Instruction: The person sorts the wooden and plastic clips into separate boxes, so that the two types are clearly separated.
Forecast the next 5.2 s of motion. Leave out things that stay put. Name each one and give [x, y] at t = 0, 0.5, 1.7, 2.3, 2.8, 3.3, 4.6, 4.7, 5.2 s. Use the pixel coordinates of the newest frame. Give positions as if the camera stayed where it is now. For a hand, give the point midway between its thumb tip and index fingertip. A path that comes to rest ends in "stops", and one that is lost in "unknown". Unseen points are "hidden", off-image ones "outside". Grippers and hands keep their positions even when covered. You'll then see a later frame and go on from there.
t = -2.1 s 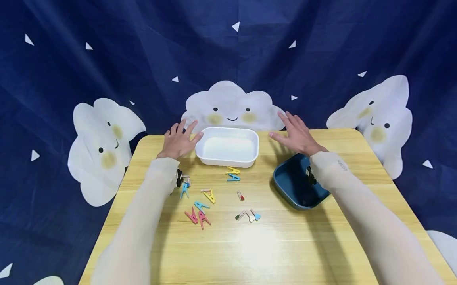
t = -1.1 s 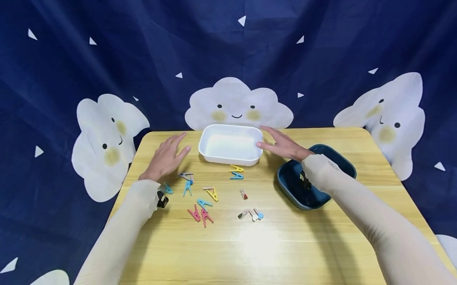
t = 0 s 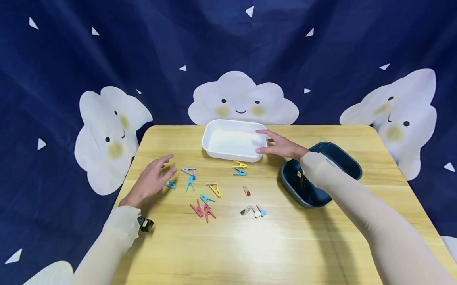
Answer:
light blue plastic clip: [170, 184] [170, 184] [173, 182] [180, 171] [198, 157] [220, 143] [238, 149] stops
left hand: [171, 162] [163, 180] [166, 183] [172, 173] [191, 158] [213, 144] [233, 146] [234, 146] [231, 143]

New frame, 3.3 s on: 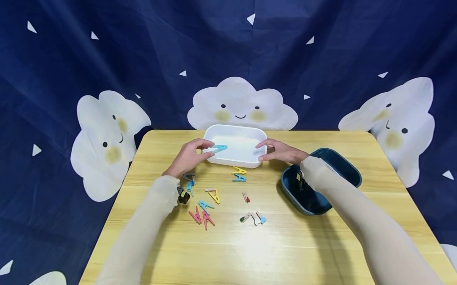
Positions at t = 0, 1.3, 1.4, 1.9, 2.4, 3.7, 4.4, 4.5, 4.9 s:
light blue plastic clip: [220, 148] [238, 154] stops
gray plastic clip: [189, 177] [189, 177] [189, 177] [189, 177] [189, 177] [187, 176] [201, 150] [206, 148] [222, 140]
left hand: [213, 149] [233, 151] [233, 151] [231, 148] [205, 157] [182, 175] [196, 152] [201, 148] [217, 141]

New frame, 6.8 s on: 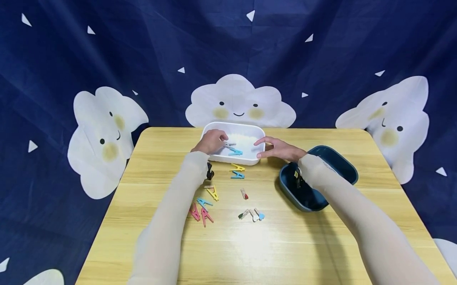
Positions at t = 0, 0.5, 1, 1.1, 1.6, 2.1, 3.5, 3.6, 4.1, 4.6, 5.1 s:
yellow plastic clip: [213, 193] [213, 193] [213, 193] [213, 193] [213, 193] [213, 194] [225, 167] [226, 162] [233, 147] stops
left hand: [225, 141] [215, 137] [200, 149] [200, 154] [206, 184] [208, 192] [217, 167] [219, 162] [226, 146] stops

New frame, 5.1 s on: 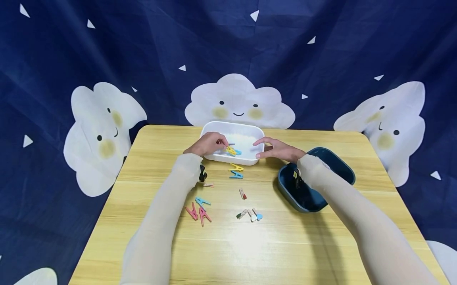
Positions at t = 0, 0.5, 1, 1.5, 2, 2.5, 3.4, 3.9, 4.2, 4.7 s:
blue plastic clip: [236, 175] [236, 175] [236, 175] [236, 175] [238, 175] [239, 177] [243, 147] [244, 144] [242, 145] [239, 149]
left hand: [224, 148] [221, 144] [223, 159] [232, 178] [233, 178] [234, 177] [237, 148] [239, 144] stops

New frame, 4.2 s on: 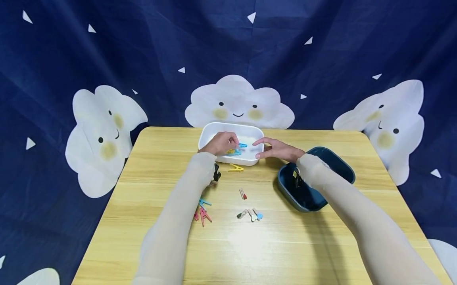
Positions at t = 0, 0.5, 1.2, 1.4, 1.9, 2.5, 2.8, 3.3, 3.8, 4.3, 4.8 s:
yellow plastic clip: [236, 168] [236, 168] [236, 168] [236, 168] [236, 168] [236, 168] [237, 169] [238, 173] [235, 156] [231, 137] [227, 137]
left hand: [236, 146] [235, 145] [232, 147] [229, 155] [226, 167] [229, 170] [231, 172] [232, 173] [228, 156] [224, 137] [221, 136]

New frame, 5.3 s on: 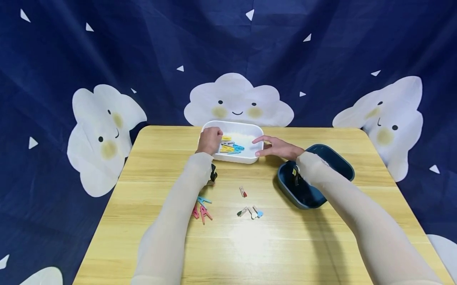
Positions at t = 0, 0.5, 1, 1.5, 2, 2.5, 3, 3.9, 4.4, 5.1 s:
light blue plastic clip: [186, 181] [186, 181] [186, 181] [186, 181] [186, 181] [184, 186] [188, 182] [215, 148] [231, 140] [239, 142]
left hand: [221, 134] [218, 134] [211, 139] [192, 156] [180, 176] [183, 183] [184, 181] [210, 147] [227, 138] [234, 140]

